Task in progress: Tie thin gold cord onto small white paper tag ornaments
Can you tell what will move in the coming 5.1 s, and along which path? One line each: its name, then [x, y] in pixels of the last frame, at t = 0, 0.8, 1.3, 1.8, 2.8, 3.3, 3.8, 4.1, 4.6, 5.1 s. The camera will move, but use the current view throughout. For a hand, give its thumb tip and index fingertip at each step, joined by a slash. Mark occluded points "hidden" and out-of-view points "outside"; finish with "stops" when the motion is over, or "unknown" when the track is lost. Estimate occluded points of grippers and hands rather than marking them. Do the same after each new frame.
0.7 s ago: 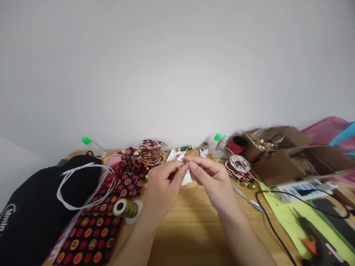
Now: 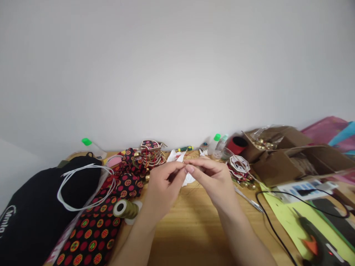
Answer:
thin gold cord: [186, 165] [188, 163] [190, 163] [191, 162] [197, 161] [188, 163] [191, 167] [190, 167] [190, 164] [191, 164]
left hand: [187, 168]/[192, 174] [186, 167]/[192, 171] [188, 167]/[192, 176] [188, 162]/[186, 171] [191, 178]/[197, 184] [185, 163]/[188, 166] [191, 165]/[195, 160] [190, 164]/[198, 159] [193, 168]/[200, 172] [194, 169]/[197, 175]
right hand: [186, 168]/[185, 162] [189, 164]/[188, 162] [192, 162]/[191, 166] [193, 162]/[194, 167] [197, 154]/[199, 163] [189, 164]/[191, 171] [185, 169]/[187, 177] [186, 168]/[188, 176] [189, 165]/[192, 166] [192, 162]/[192, 164]

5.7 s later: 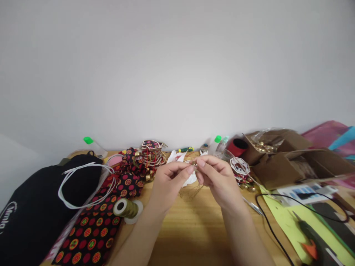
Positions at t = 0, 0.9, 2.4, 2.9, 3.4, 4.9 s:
left hand: [195, 167]/[196, 174] [191, 166]/[192, 170] [191, 167]/[192, 180] [189, 166]/[193, 175] stops
right hand: [197, 159]/[191, 165] [188, 172]/[190, 179] [201, 160]/[201, 152] [189, 164]/[185, 170] [193, 161]/[191, 166] [192, 165]/[192, 162]

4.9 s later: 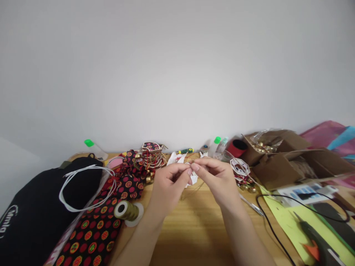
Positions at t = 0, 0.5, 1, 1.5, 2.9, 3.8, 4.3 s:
thin gold cord: [191, 165] [193, 164] [194, 164] [197, 165] [188, 165] [190, 172] [187, 171]
left hand: [191, 169]/[193, 179] [191, 168]/[194, 177] [192, 167]/[195, 171] [195, 175]/[196, 181] [181, 159]/[189, 168] [189, 166]/[204, 171] [186, 165]/[198, 169]
right hand: [192, 166]/[191, 164] [194, 163]/[194, 167] [195, 161]/[196, 165] [195, 161]/[196, 164] [189, 167]/[191, 174] [188, 173]/[184, 179] [186, 176]/[183, 178]

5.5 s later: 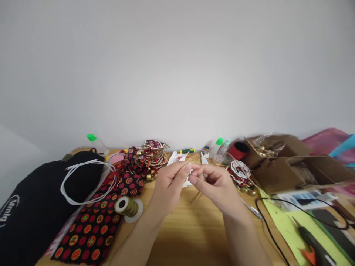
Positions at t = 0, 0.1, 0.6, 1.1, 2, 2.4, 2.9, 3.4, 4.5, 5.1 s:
thin gold cord: [191, 173] [191, 173] [191, 173] [191, 175] [191, 170] [196, 173] [194, 172] [195, 171] [187, 176] [181, 181]
left hand: [190, 165]/[202, 167] [190, 165]/[202, 168] [186, 167]/[196, 175] [186, 166]/[189, 181] [189, 159]/[199, 171] [197, 167]/[199, 183] [193, 166]/[201, 179] [193, 167]/[194, 183] [187, 158]/[193, 168] [187, 160]/[193, 169]
right hand: [189, 176]/[192, 183] [189, 177]/[192, 183] [191, 175]/[194, 182] [191, 179]/[196, 186] [195, 174]/[198, 182] [195, 174]/[195, 182] [194, 174]/[194, 181] [196, 174]/[197, 181] [190, 193]/[193, 211] [192, 184]/[191, 188]

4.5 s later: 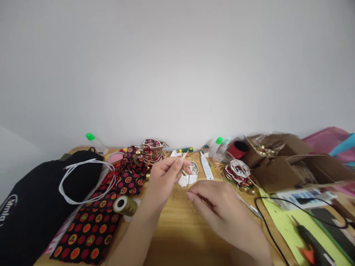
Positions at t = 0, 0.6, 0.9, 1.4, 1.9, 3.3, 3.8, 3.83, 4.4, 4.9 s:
thin gold cord: [185, 176] [180, 180] [191, 164] [193, 165] [189, 164] [197, 165] [199, 166] [199, 165] [198, 166] [194, 167]
left hand: [186, 158]/[191, 167] [186, 159]/[192, 168] [189, 164]/[191, 180] [190, 166]/[193, 180] [188, 165]/[187, 183] [197, 171]/[200, 181] [196, 171]/[201, 177] [196, 171]/[201, 177] [194, 171]/[197, 181] [192, 171]/[196, 178]
right hand: [188, 193]/[192, 211] [191, 184]/[190, 187] [203, 158]/[199, 155] [200, 157]/[194, 156] [188, 165]/[184, 167] [196, 160]/[192, 163] [198, 159]/[193, 163] [197, 159]/[193, 163] [199, 159]/[193, 165] [201, 159]/[192, 169]

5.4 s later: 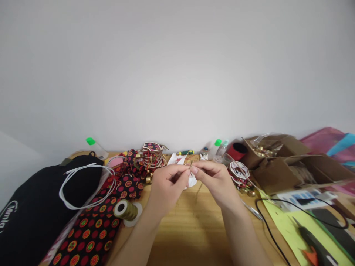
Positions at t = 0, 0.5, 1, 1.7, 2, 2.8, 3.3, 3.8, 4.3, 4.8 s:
thin gold cord: [191, 168] [188, 167] [192, 167] [201, 165] [205, 164] [190, 173] [190, 173] [191, 177] [188, 177] [187, 177]
left hand: [189, 170]/[193, 178] [187, 171]/[193, 175] [191, 168]/[192, 177] [198, 176]/[197, 184] [193, 179]/[196, 183] [188, 167]/[192, 185] [191, 164]/[192, 191] [192, 168]/[200, 166] [188, 167]/[197, 168] [188, 166]/[197, 171]
right hand: [190, 168]/[188, 170] [188, 167]/[186, 165] [194, 167]/[192, 171] [202, 159]/[201, 167] [207, 157]/[209, 169] [189, 173]/[189, 182] [190, 171]/[191, 183] [188, 173]/[189, 182] [186, 173]/[184, 182] [186, 174]/[185, 180]

